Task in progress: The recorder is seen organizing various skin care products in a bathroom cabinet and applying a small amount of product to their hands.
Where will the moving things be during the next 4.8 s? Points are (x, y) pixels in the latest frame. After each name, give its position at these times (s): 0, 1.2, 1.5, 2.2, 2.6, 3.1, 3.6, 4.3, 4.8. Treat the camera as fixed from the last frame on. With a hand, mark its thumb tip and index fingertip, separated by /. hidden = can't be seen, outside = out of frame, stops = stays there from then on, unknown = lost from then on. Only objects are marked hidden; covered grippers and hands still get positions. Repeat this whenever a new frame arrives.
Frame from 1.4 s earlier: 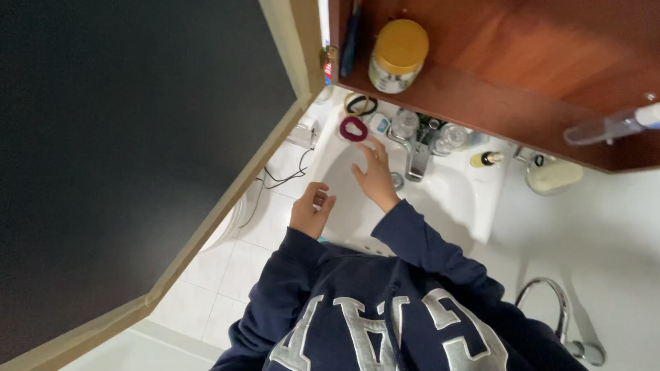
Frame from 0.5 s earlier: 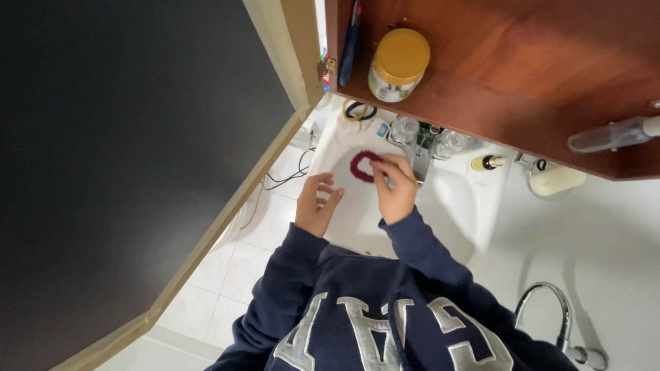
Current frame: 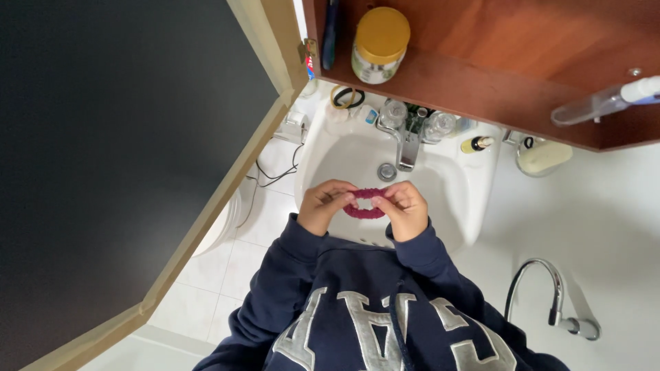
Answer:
magenta scrunchie: (365, 203) (421, 201) (441, 152) (462, 69) (469, 66) stops
black hair tie: (350, 98) (350, 98) (350, 98) (350, 98) (350, 98) (350, 98) (350, 98) (347, 71) (391, 130)
tan hair tie: (342, 97) (342, 97) (342, 97) (342, 97) (342, 97) (342, 97) (342, 97) (342, 67) (391, 121)
left hand: (350, 197)/(354, 189) (413, 198)/(415, 187) (440, 149)/(430, 144) (452, 76)/(457, 49) (425, 117)/(437, 97) (332, 165)/(331, 147) (316, 126)/(312, 109) (324, 120)/(321, 103) (369, 146)/(368, 112)
right hand: (378, 199)/(386, 195) (441, 203)/(452, 196) (469, 159)/(479, 152) (492, 67)/(501, 54) (497, 99)/(508, 82) (377, 133)/(377, 127) (344, 100)/(343, 89) (340, 97)/(339, 80) (394, 149)/(394, 140)

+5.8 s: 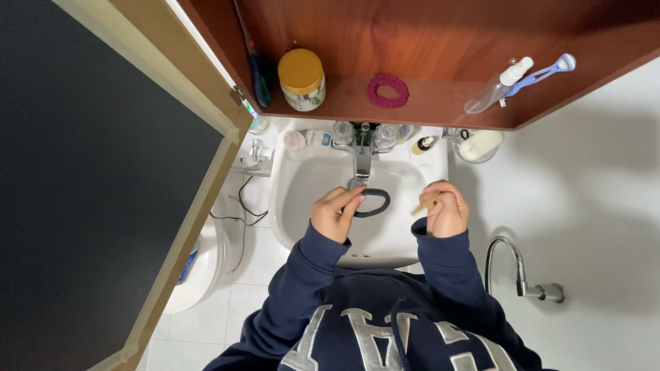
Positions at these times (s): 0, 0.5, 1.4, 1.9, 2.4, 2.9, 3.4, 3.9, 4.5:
black hair tie: (370, 202) (382, 205) (376, 205) (403, 203) (361, 204) (388, 176) (393, 80) (391, 64) (394, 66)
tan hair tie: (426, 203) (406, 228) hidden hidden (385, 241) hidden hidden hidden (401, 109)
left hand: (361, 198)/(363, 186) (369, 218)/(373, 205) (355, 206)/(350, 202) (387, 232)/(393, 218) (343, 194)/(341, 188) (368, 190)/(373, 179) (366, 92)/(377, 68) (367, 76)/(381, 45) (395, 116)/(396, 103)
right hand: (440, 194)/(432, 189) (392, 208)/(387, 196) (398, 200)/(407, 207) (408, 180)/(413, 199) (378, 212)/(382, 210) (407, 174)/(404, 166) (409, 83)/(408, 68) (402, 73)/(401, 48) (415, 105)/(418, 88)

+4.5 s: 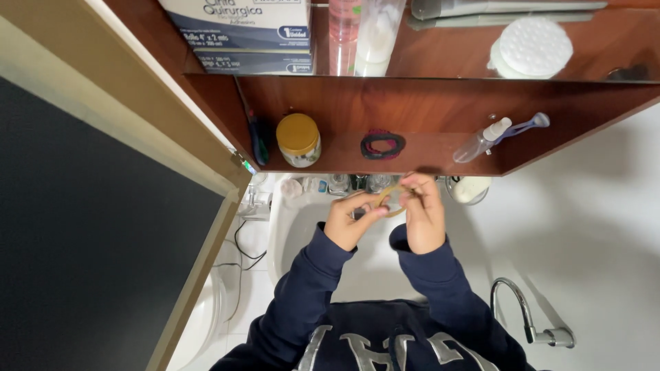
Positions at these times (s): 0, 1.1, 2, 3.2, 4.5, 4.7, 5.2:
tan hair tie: (391, 200) (377, 153) (387, 151) stops
dropper bottle with yellow label: (421, 234) (421, 234) (421, 234) (421, 234) (421, 234) (441, 193) (436, 196)
left hand: (384, 212)/(385, 198) (362, 148)/(359, 144) (354, 202)/(355, 198) (340, 291)/(337, 277) (393, 230)/(391, 227) stops
right hand: (404, 197)/(406, 182) (389, 148)/(390, 141) (402, 207)/(398, 200) (389, 295)/(384, 301) (427, 200)/(436, 184) (428, 197)/(434, 188) (422, 202)/(435, 186)

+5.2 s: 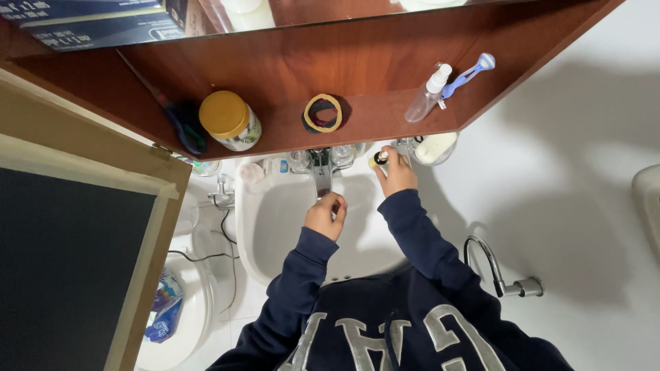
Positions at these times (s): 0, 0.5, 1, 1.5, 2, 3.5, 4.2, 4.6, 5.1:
dropper bottle with yellow label: (378, 160) (363, 179) (319, 219) (295, 243) (297, 263) (314, 282) (309, 236) (327, 198) (356, 112)
left hand: (344, 204)/(342, 204) (352, 216)/(344, 186) (327, 233)/(329, 207) (303, 259)/(311, 241) (298, 270)/(318, 249) (312, 273)/(337, 261) (326, 240)/(316, 214) (340, 206)/(329, 188) (330, 176)/(322, 162)
right hand: (376, 167)/(385, 149) (366, 185)/(376, 165) (333, 214)/(321, 195) (311, 239)/(299, 203) (307, 256)/(283, 237) (309, 272)/(298, 281) (302, 236)/(305, 212) (312, 206)/(319, 166) (350, 125)/(374, 101)

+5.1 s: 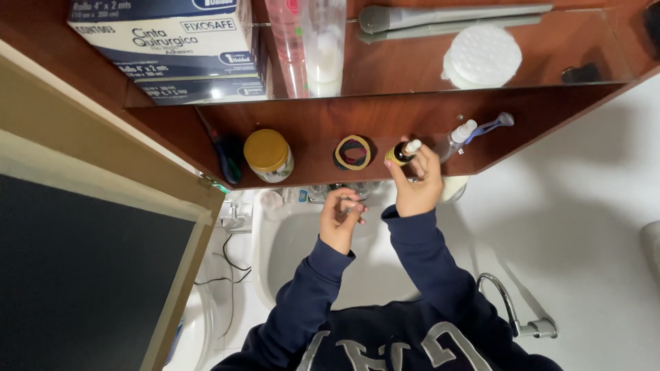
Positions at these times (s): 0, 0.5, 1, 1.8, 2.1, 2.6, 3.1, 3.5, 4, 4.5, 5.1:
dropper bottle with yellow label: (401, 154) (385, 144) (373, 166) stops
blue and white squeeze tube: (382, 185) (382, 185) (382, 185) (382, 185) (383, 188) (378, 209) (364, 200) (357, 215) (357, 230) (351, 245) (322, 231)
left hand: (360, 207)/(354, 193) (344, 203)/(343, 198) (337, 210)/(337, 207) (334, 210)/(333, 209) (334, 210)/(333, 209) (341, 226)/(341, 219) (348, 240)/(337, 219) (339, 251)/(336, 227) (345, 260)/(336, 236) (339, 271)/(327, 251) (334, 252)/(308, 243)
right hand: (387, 162)/(413, 142) (376, 155)/(399, 135) (396, 203)/(402, 192) (360, 194)/(373, 171) (375, 195)/(385, 177) (370, 219)/(378, 209) (367, 214)/(392, 196) (340, 229)/(340, 209) (342, 238)/(347, 230) (339, 247)/(343, 239) (304, 258)/(316, 231)

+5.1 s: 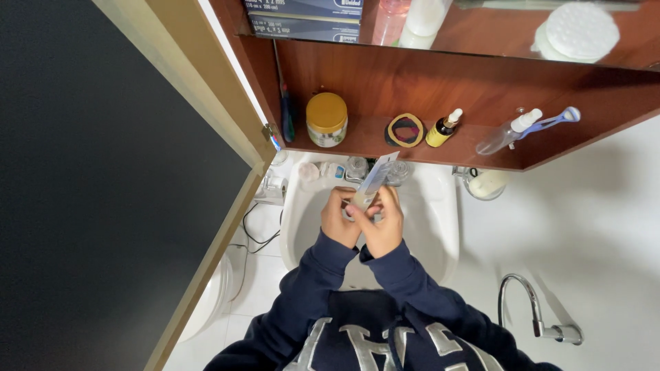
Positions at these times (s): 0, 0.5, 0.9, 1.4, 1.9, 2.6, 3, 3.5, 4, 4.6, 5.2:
blue and white squeeze tube: (374, 180) (380, 137) (354, 111) (359, 104) stops
white and blue dental floss case: (337, 171) (337, 171) (337, 171) (337, 171) (337, 171) (337, 171) (337, 171) (337, 171) (333, 180) (329, 190) (349, 231)
left hand: (376, 208)/(354, 196) (344, 181)/(333, 172) (332, 177)/(327, 172) (361, 193)/(358, 182) (416, 232)/(417, 228) (400, 235)/(431, 224) (428, 263)/(442, 253) (431, 268)/(467, 251) (335, 221)/(326, 197) (312, 207)/(305, 188) (339, 233)/(342, 214)
right hand: (349, 207)/(365, 184) (365, 150)/(381, 128) (350, 133)/(372, 102) (336, 216)/(314, 202) (316, 288)/(289, 263) (350, 210)/(348, 208) (338, 191)/(339, 192) (334, 178)/(334, 172) (339, 172)/(335, 157) (321, 201)/(331, 178) (349, 251)/(353, 208)

